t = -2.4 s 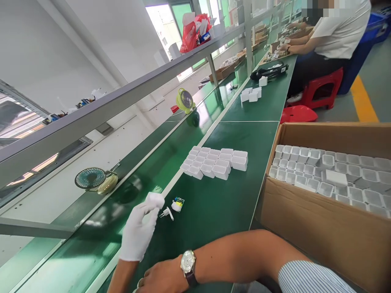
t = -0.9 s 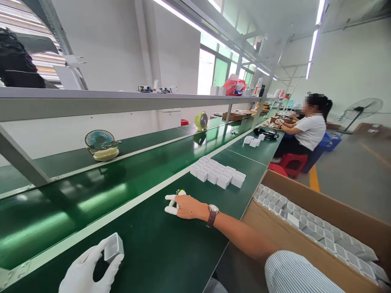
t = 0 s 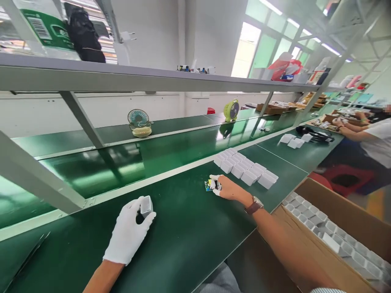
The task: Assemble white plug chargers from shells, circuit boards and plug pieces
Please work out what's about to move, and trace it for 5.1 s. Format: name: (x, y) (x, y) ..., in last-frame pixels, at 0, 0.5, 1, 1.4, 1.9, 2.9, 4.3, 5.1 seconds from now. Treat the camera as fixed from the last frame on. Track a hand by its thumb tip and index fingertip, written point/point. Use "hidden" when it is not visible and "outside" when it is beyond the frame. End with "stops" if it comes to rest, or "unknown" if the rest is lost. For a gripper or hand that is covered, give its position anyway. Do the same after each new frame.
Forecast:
white charger shell: (146, 206) (147, 210) (150, 214) (152, 217) stops
circuit board with wired plug piece: (212, 186) (168, 197) (166, 200) (161, 211) (160, 212) (161, 213) (149, 209) (149, 212)
left hand: (151, 211)/(144, 198) (150, 220)/(138, 197) (152, 224)/(148, 203) (150, 225)/(151, 203) (153, 225)/(153, 204) (154, 224)/(154, 204) (149, 212)/(152, 204) (150, 220)/(151, 205)
right hand: (216, 191)/(210, 178) (173, 201)/(165, 189) (174, 204)/(162, 194) (171, 214)/(157, 203) (170, 216)/(156, 206) (170, 217)/(156, 206) (166, 220)/(151, 214) (165, 218)/(153, 211)

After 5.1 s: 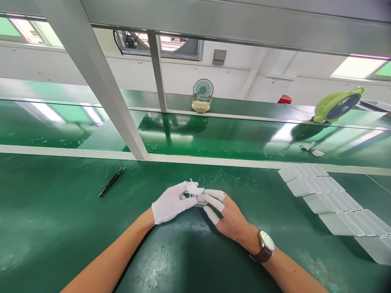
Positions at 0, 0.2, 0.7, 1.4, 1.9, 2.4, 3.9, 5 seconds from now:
white charger shell: (199, 200) (199, 200) (200, 198) (201, 200) (201, 201) (202, 199) (202, 199) (206, 205)
left hand: (196, 201)/(198, 185) (196, 193)/(199, 184) (199, 207)/(198, 195) (200, 201)/(197, 210) (198, 200)/(198, 203) (199, 198)/(197, 206) (204, 210)/(197, 182) (211, 219)/(206, 196)
right hand: (209, 207)/(202, 195) (208, 207)/(205, 192) (211, 205)/(205, 193) (212, 210)/(202, 203) (212, 208)/(210, 214) (214, 208)/(214, 219) (209, 196)/(198, 196) (208, 199)/(197, 199)

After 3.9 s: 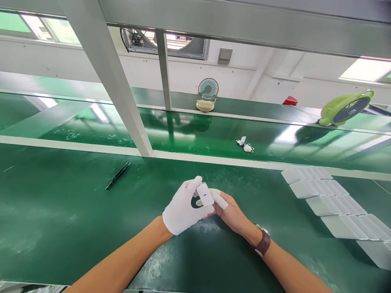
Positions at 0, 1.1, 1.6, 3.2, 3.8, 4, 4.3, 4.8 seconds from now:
white charger shell: (205, 195) (206, 202) (207, 207) (214, 195) (213, 191) (214, 189) stops
circuit board with wired plug piece: hidden hidden (195, 189) (206, 184) (197, 179) (199, 180) (202, 179) (209, 178)
circuit board with wired plug piece: (246, 145) (246, 145) (246, 145) (185, 137) (219, 144) (250, 180) (251, 197) (251, 197)
left hand: (206, 207)/(200, 179) (213, 214)/(210, 193) (215, 217)/(213, 210) (188, 155)/(184, 143) (222, 150)/(221, 145) (248, 184)/(259, 182) (255, 180)/(257, 172) (182, 177)/(182, 173)
right hand: (213, 193)/(201, 192) (211, 195)/(200, 195) (209, 198)/(201, 200) (211, 201)/(202, 190) (204, 202)/(206, 197) (204, 200)/(206, 195) (207, 199)/(204, 190) (211, 195)/(205, 187)

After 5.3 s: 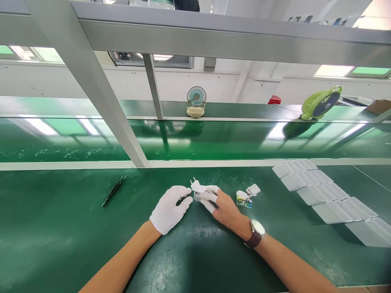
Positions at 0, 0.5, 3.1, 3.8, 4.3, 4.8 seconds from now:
white charger shell: (200, 195) (207, 213) (124, 140) stops
circuit board with wired plug piece: (197, 187) hidden (111, 138) stops
white charger shell: (329, 213) (329, 213) (329, 213) (322, 207) (194, 171) (190, 189)
left hand: (188, 199)/(191, 192) (201, 213)/(203, 192) (293, 199)/(297, 193) (342, 230)/(347, 225) (201, 180)/(195, 177) (196, 201)/(194, 205)
right hand: (204, 202)/(197, 194) (208, 199)/(196, 200) (209, 204)/(211, 202) unknown

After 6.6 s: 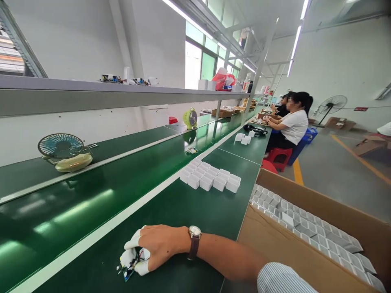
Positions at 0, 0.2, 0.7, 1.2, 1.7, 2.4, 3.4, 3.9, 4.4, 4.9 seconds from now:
circuit board with wired plug piece: (129, 262) (124, 256) outside outside outside outside hidden hidden outside outside
circuit board with wired plug piece: (191, 151) (191, 151) (191, 151) (191, 151) (191, 151) (191, 151) (191, 151) (191, 151) (191, 151) (125, 198)
right hand: (134, 263)/(131, 249) (136, 267)/(124, 267) outside/(100, 288) outside stops

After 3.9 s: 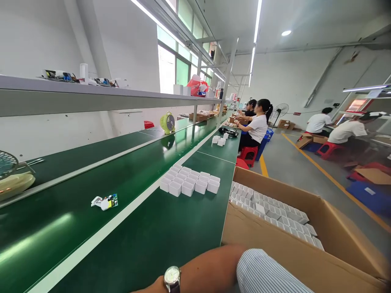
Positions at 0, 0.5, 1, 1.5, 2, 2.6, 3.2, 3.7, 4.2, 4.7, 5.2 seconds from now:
circuit board with wired plug piece: (105, 202) (105, 202) (52, 252) (132, 234) (145, 236) stops
right hand: outside outside (59, 256)/(61, 235) (132, 241)/(131, 222) outside outside outside outside outside outside outside

